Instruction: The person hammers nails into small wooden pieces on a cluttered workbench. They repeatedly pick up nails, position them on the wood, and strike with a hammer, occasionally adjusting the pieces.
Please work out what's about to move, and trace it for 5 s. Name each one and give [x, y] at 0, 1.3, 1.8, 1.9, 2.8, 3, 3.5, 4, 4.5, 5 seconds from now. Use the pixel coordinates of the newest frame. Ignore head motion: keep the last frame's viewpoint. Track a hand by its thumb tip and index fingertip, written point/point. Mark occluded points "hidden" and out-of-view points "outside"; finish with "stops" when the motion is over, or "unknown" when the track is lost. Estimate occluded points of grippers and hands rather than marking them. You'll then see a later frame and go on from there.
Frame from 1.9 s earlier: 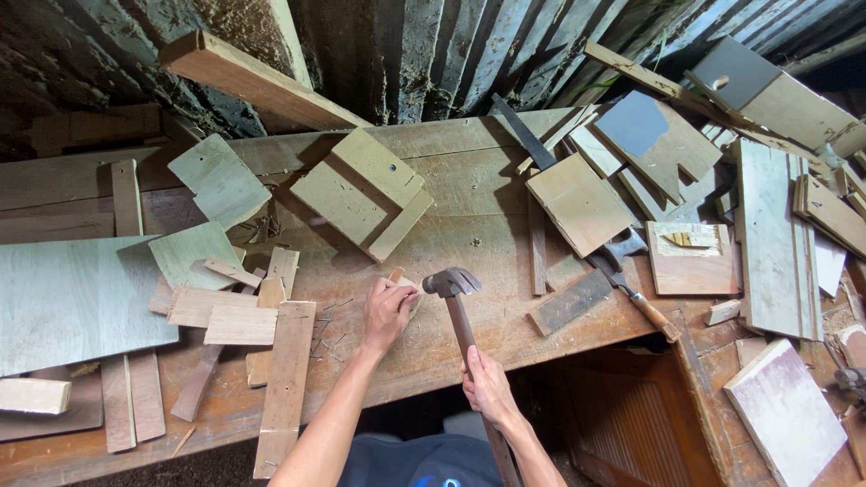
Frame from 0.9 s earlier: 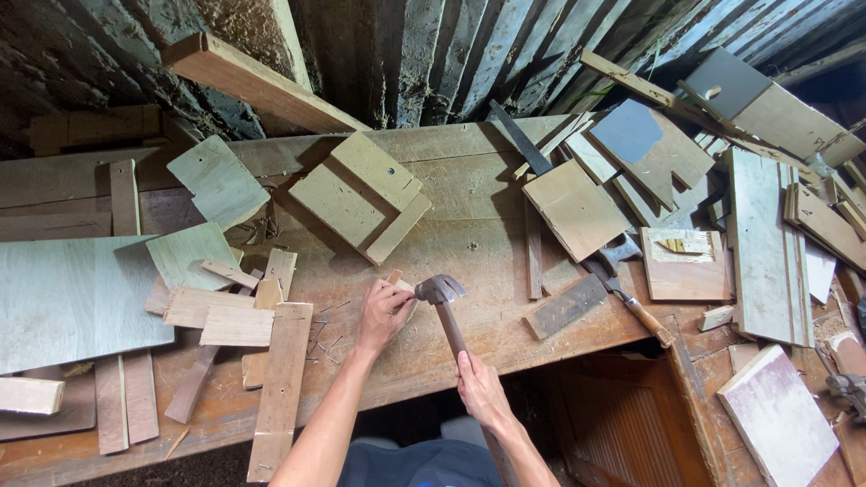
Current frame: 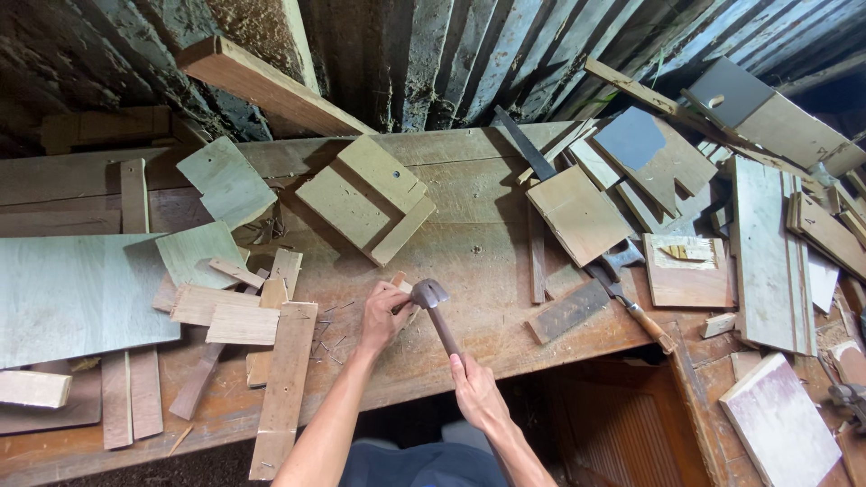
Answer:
claw hammer with wooden handle: [452, 348] [448, 348] [457, 338] [460, 338] [454, 345] [448, 350] [450, 348] [446, 349] [461, 343] [480, 332]
short thin wooden strip: [410, 313] [407, 313] [412, 309] [413, 310] [411, 311] [406, 315] [409, 312] [405, 313] [412, 309] [450, 331]
left hand: [416, 307]/[414, 298] [412, 307]/[411, 299] [421, 324]/[402, 308] [421, 325]/[403, 310] [414, 318]/[406, 309] [414, 319]/[406, 309] [414, 319]/[404, 307] [415, 319]/[407, 310] [420, 319]/[401, 305] [452, 340]/[445, 330]
right hand: [453, 355]/[460, 378] [454, 356]/[459, 375] [462, 344]/[462, 368] [464, 343]/[462, 366] [459, 352]/[456, 372] [452, 354]/[454, 373] [454, 356]/[455, 375] [449, 356]/[456, 375] [466, 349]/[462, 375] [452, 333]/[468, 338]

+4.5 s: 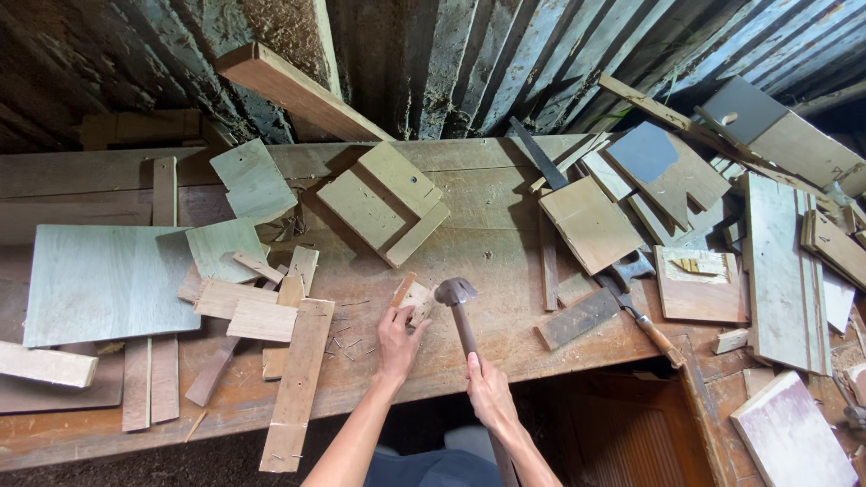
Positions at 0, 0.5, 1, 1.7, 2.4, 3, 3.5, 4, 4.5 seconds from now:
claw hammer with wooden handle: [470, 346] [488, 337] [502, 324] [514, 315] [486, 331] [460, 351] stops
short thin wooden strip: [422, 311] [459, 334] [477, 329] [486, 316] [424, 312] [418, 314] stops
left hand: [429, 322]/[411, 307] [461, 343]/[454, 333] [472, 341]/[470, 332] [475, 331]/[471, 324] [419, 330]/[412, 319] [416, 324]/[409, 315] [418, 321]/[412, 312] stops
right hand: [474, 353]/[469, 379] [460, 336]/[477, 343] [480, 325]/[493, 326] [493, 320]/[501, 314] [485, 330]/[480, 352] [465, 356]/[460, 378] [461, 351]/[464, 368] [459, 353]/[467, 371] [458, 356]/[469, 373]

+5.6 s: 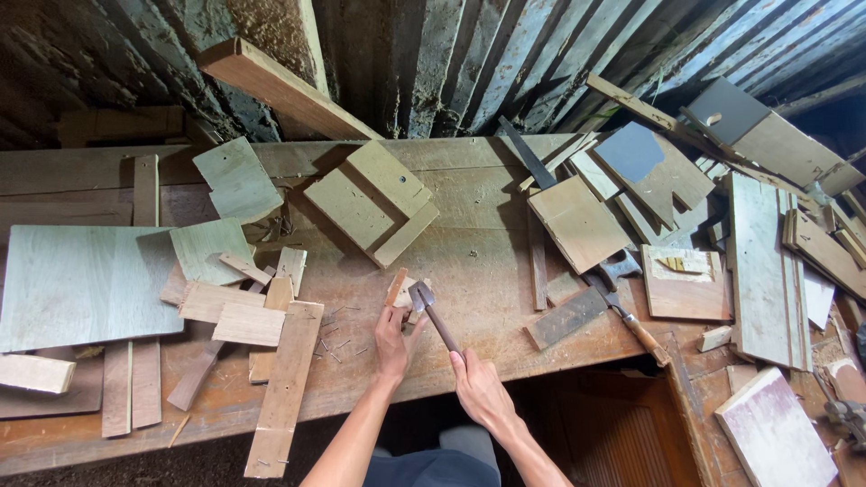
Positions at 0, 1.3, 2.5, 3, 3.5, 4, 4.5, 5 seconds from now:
claw hammer with wooden handle: [452, 346] [459, 346] [471, 330] [455, 319] [455, 319] [455, 319] [455, 319] [478, 320]
left hand: [424, 319]/[409, 309] [424, 316]/[416, 308] [424, 329]/[418, 315] [425, 326]/[419, 313] [426, 326]/[428, 308] [422, 322]/[424, 308] [416, 317]/[408, 307] [413, 313]/[405, 300]
right hand: [454, 353]/[462, 365] [463, 349]/[467, 360] [464, 322]/[468, 335] [452, 308]/[453, 308] [443, 298]/[444, 302] [443, 301]/[445, 304] [441, 319]/[473, 310] [467, 307]/[474, 301]

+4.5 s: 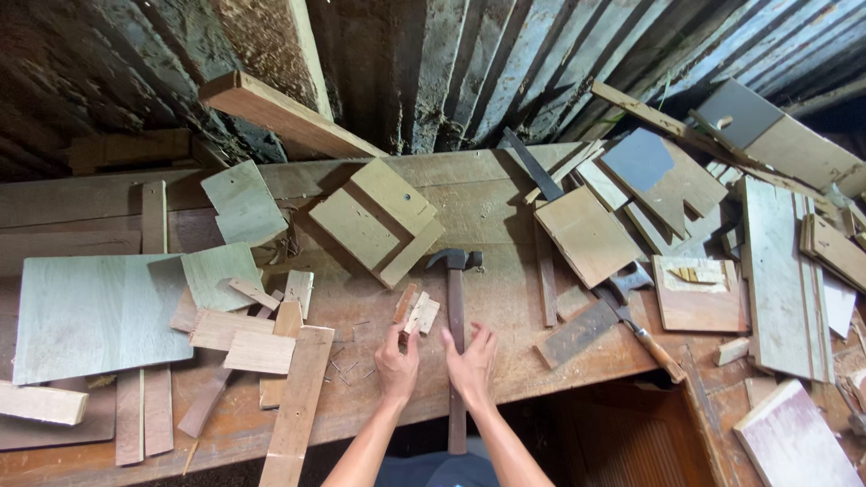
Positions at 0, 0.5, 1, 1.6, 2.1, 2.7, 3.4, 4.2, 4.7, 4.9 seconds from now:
claw hammer with wooden handle: [457, 335] [481, 333] [469, 357] [460, 365] [457, 365] [452, 363] [473, 355] [465, 348] [473, 321] [485, 316]
small square wooden block with reddish edge piece: [417, 308] [404, 303] [407, 300] [404, 303] [404, 300] [405, 301] [404, 302] [427, 312] [432, 303] [446, 298]
short thin wooden strip: [415, 313] [420, 313] [413, 317] [411, 321] [411, 318] [411, 321] [420, 310] [416, 309] [418, 309] [436, 285]
left hand: [418, 331]/[410, 322] [415, 328]/[407, 315] [416, 328]/[408, 320] [416, 323]/[410, 319] [417, 325]/[411, 322] [417, 326]/[412, 320] [426, 326]/[408, 311] [419, 320]/[398, 308] [453, 307]/[400, 303] [465, 307]/[421, 271]
right hand: [444, 333]/[476, 323] [470, 321]/[477, 313] [470, 362]/[464, 378] [462, 370]/[455, 384] [456, 370]/[456, 380] [453, 368]/[457, 369] [474, 361]/[472, 374] [468, 355]/[464, 370] [477, 325]/[473, 340] [487, 319]/[485, 335]

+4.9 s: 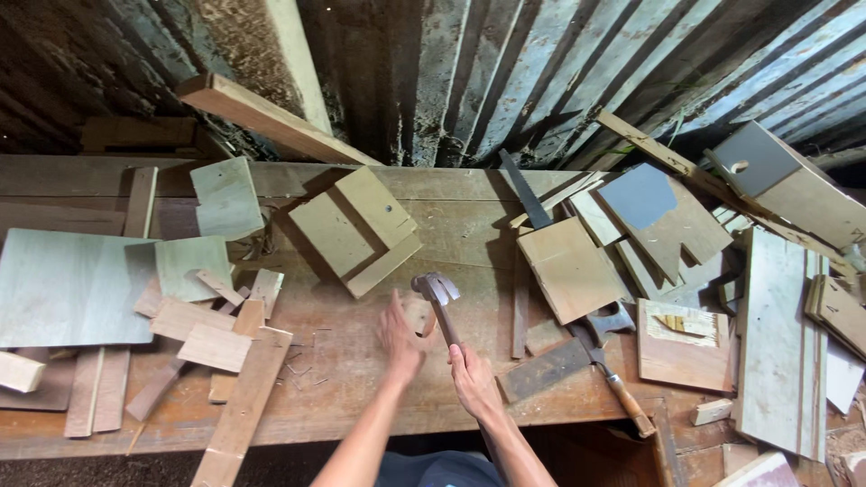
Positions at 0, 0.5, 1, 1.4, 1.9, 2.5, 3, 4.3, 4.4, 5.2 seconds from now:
claw hammer with wooden handle: [453, 342] [491, 353] [483, 357] [489, 362] [495, 364] [501, 374] [494, 379] [485, 384] [495, 377] [480, 384]
small square wooden block with reddish edge piece: [419, 318] [442, 328] [436, 325] [435, 325] [440, 335] [443, 342] stops
short thin wooden strip: [413, 303] [435, 307] [429, 306] [435, 304] [433, 316] stops
left hand: [439, 329]/[400, 287] [429, 315]/[421, 291] [428, 312]/[424, 303] [428, 311]/[430, 301] [436, 332]/[431, 315] stops
right hand: [455, 346]/[453, 362] [494, 358]/[490, 376] [487, 356]/[475, 379] [496, 359]/[480, 383] [503, 356]/[487, 381] [512, 370]/[494, 395] [505, 377]/[487, 401] [499, 375]/[481, 405] [506, 372]/[485, 401] [484, 389]/[477, 374]

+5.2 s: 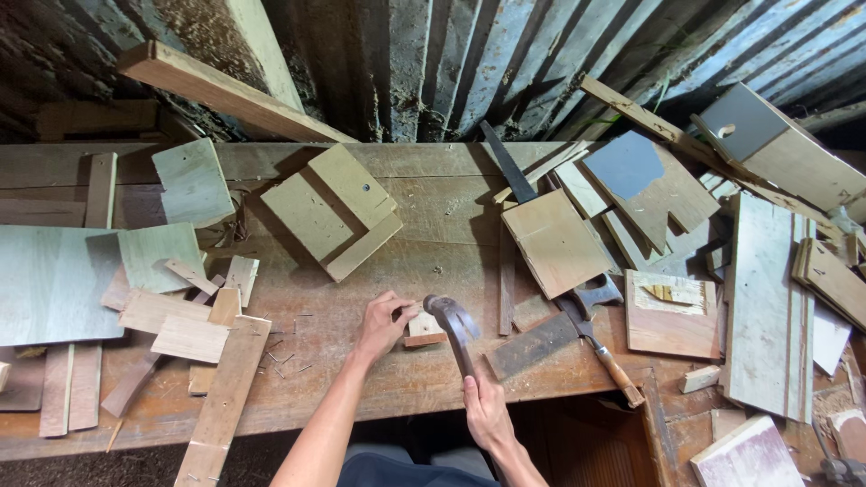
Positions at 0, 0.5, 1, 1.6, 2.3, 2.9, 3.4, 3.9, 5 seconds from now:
right hand: [469, 373]/[463, 358] [464, 371]/[464, 383] [466, 371]/[465, 380] [465, 376]/[465, 378] [458, 379]/[463, 379] [460, 374]/[462, 385] [478, 375]/[474, 392] [479, 371]/[473, 390] [474, 372]/[489, 369]

